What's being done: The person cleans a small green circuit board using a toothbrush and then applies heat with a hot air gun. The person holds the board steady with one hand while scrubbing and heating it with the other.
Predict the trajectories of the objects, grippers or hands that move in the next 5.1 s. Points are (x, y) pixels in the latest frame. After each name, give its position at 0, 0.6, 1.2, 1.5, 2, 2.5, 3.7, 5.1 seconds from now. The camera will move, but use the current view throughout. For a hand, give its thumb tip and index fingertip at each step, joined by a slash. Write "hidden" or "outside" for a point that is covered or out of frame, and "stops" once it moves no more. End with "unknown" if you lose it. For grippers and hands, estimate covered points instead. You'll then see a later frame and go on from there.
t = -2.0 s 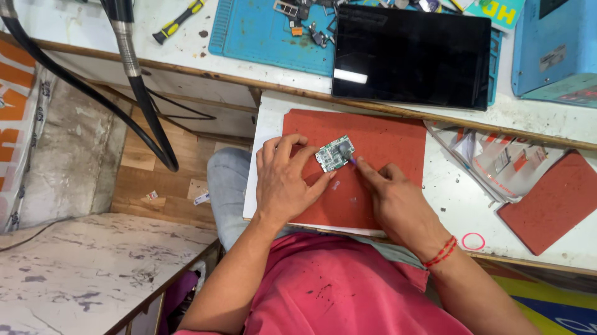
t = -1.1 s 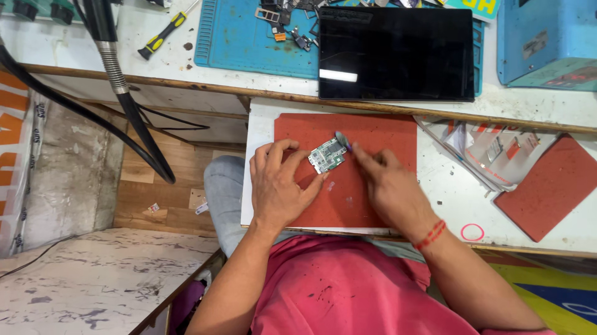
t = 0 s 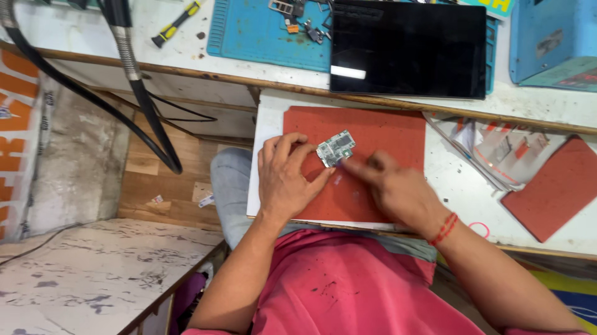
purple toothbrush: (343, 162) (349, 152) (340, 162) (336, 170) (339, 172) (331, 152) (331, 179) (327, 180)
left hand: (329, 171)/(313, 149) (332, 172)/(315, 149) (331, 174)/(315, 152) (330, 174)/(314, 151) (330, 176)/(313, 150) (330, 174)/(313, 143) (319, 206)/(324, 178) (312, 206)/(312, 172)
right hand: (378, 174)/(350, 150) (368, 180)/(347, 152) (367, 176)/(346, 149) (365, 185)/(344, 160) (366, 192)/(342, 165) (359, 177)/(341, 150) (345, 167)/(334, 156) (343, 154)/(340, 137)

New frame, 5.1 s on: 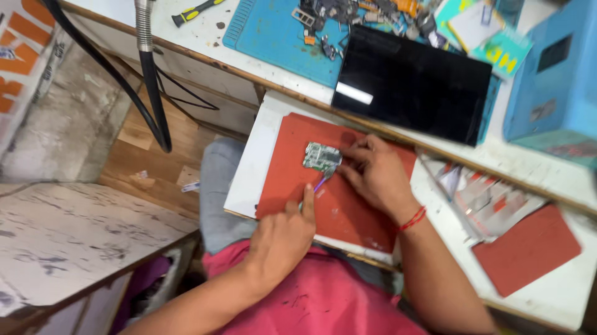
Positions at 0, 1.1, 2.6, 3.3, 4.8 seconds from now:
purple toothbrush: (317, 187) (309, 185) (311, 177) (305, 173) (331, 157)
left hand: (296, 209)/(304, 176) (286, 204)/(293, 179) (299, 194)/(301, 176) (289, 195)/(296, 174) (312, 175)/(298, 150)
right hand: (338, 166)/(339, 148) (330, 167)/(332, 139) (334, 169)/(332, 144) (334, 170)/(332, 144) (351, 195)/(336, 163)

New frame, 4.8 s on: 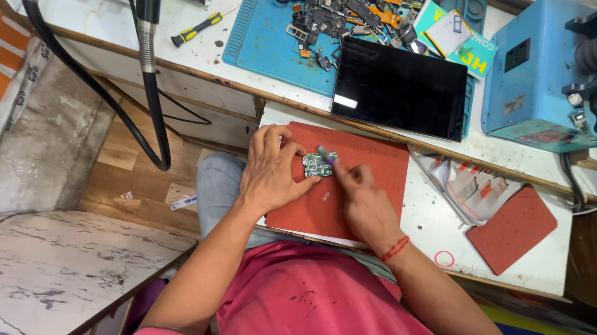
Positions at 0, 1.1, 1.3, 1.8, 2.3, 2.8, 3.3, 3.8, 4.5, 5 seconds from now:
purple toothbrush: (331, 161) (338, 156) (338, 153) (339, 159) (321, 169) (318, 177) (313, 166) (323, 169) (330, 171) (322, 177)
right hand: (352, 195)/(336, 166) (348, 193)/(333, 166) (349, 192)/(334, 161) (352, 190)/(341, 160) (348, 190)/(332, 159) (344, 200)/(323, 170) (336, 191)/(320, 162) (347, 193)/(331, 161) (348, 194)/(334, 163) (350, 197)/(333, 167)

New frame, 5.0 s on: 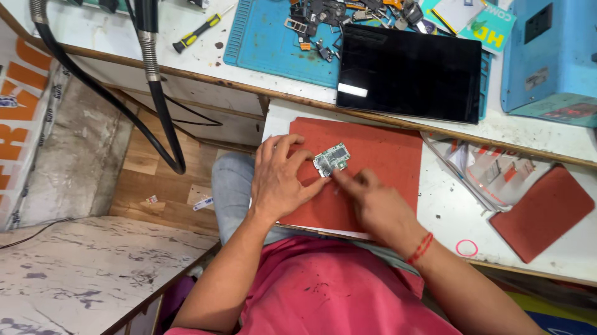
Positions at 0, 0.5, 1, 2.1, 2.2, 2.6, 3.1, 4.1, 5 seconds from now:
purple toothbrush: (333, 174) (334, 172) (341, 156) (332, 173) (340, 164) (340, 171) (331, 175) (333, 166) (344, 170)

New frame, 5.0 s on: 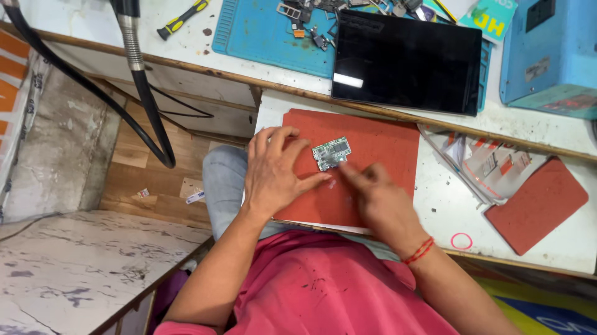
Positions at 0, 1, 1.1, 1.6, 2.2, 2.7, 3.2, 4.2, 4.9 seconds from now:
purple toothbrush: (340, 166) (344, 159) (344, 153) (329, 170) (345, 151) (324, 169) (327, 155) (321, 165) (340, 167)
left hand: (326, 179)/(306, 144) (327, 179)/(308, 159) (324, 176)/(308, 156) (324, 178)/(308, 155) (319, 180)/(310, 151) (318, 181)/(308, 152) (320, 178)/(308, 142) (319, 176)/(308, 141) (323, 174)/(307, 152)
right hand: (361, 185)/(340, 157) (359, 188)/(341, 159) (361, 181)/(346, 154) (358, 186)/(338, 162) (374, 171)/(347, 152) (371, 165)/(333, 156) (360, 166)/(327, 157) (360, 166)/(324, 155) (372, 185)/(350, 152)

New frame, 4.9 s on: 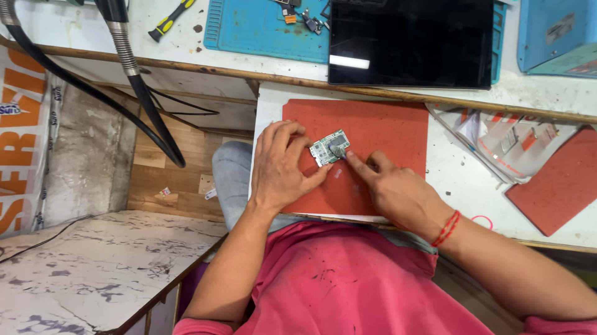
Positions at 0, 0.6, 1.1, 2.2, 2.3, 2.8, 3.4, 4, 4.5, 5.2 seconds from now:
purple toothbrush: (345, 157) (341, 145) (352, 152) (318, 170) (335, 156) (340, 140) (323, 162) (340, 142) (333, 147) (339, 150)
left hand: (326, 166)/(308, 144) (322, 167)/(307, 147) (324, 167)/(305, 146) (316, 173)/(305, 151) (318, 172)/(303, 150) (317, 171)/(301, 150) (316, 172)/(303, 150) (317, 171)/(303, 152) stops
right hand: (379, 174)/(354, 141) (360, 171)/(347, 144) (369, 172)/(356, 146) (354, 190)/(327, 162) (353, 183)/(330, 155) (357, 181)/(337, 151) (354, 182)/(333, 155) (359, 167)/(344, 141) (358, 166)/(338, 141) (367, 169)/(342, 143)

